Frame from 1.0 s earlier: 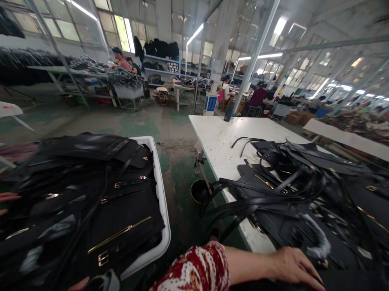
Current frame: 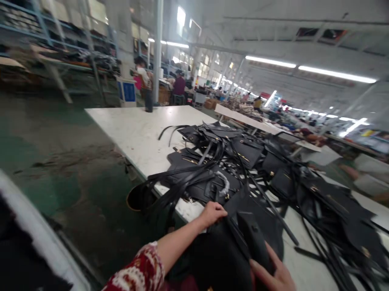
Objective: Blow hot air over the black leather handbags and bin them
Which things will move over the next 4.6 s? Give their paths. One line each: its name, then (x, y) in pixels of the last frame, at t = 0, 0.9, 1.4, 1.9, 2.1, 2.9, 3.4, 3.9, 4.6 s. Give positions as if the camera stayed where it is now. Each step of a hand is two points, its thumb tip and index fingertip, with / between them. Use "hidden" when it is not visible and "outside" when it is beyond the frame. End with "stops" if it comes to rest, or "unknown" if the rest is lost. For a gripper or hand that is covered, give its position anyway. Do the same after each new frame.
black hot air nozzle with ribbed hose: (257, 242) (275, 261) (268, 257) (262, 253) (257, 257) (234, 188) (276, 235) (260, 223) (251, 221)
black leather handbag with gold clasp: (228, 247) (232, 250) (235, 217) (224, 231) (225, 232) (217, 225) (222, 222) (220, 225) (221, 227)
left hand: (226, 214)/(225, 217) (228, 207)/(228, 205) (224, 233)/(226, 221) (207, 239)/(213, 223) (213, 206)/(214, 202) (214, 204)/(215, 193) (209, 203)/(205, 185) (207, 206)/(206, 188) (206, 209)/(200, 188)
right hand: (250, 259)/(255, 239) (263, 240)/(259, 229) unknown

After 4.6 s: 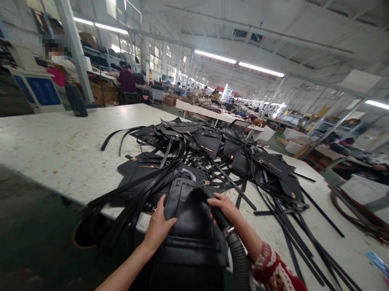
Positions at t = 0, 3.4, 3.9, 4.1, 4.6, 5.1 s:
black hot air nozzle with ribbed hose: (218, 213) hidden hidden hidden (242, 259) (231, 268)
black leather handbag with gold clasp: (191, 230) hidden hidden hidden (193, 212) (191, 215)

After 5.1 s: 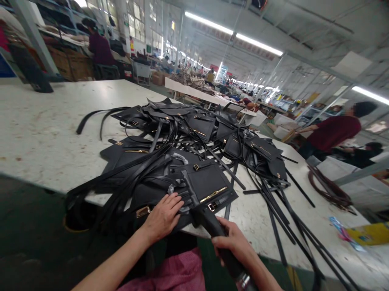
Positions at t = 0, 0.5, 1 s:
black hot air nozzle with ribbed hose: (221, 242) (209, 207) (196, 187)
right hand: (215, 244)/(209, 220) (203, 206)/(199, 198) (192, 186)/(194, 171)

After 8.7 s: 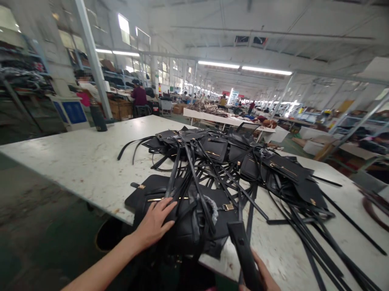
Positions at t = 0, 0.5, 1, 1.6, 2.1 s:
black hot air nozzle with ribbed hose: hidden (214, 249) (198, 245) (151, 193) (151, 207)
black leather handbag with long straps: (179, 225) (172, 227) (165, 250) (147, 246) (145, 263)
left hand: (169, 218)/(174, 201) (143, 203)/(149, 197) (137, 234)/(135, 225) (131, 259)/(134, 250) (126, 278)/(132, 271)

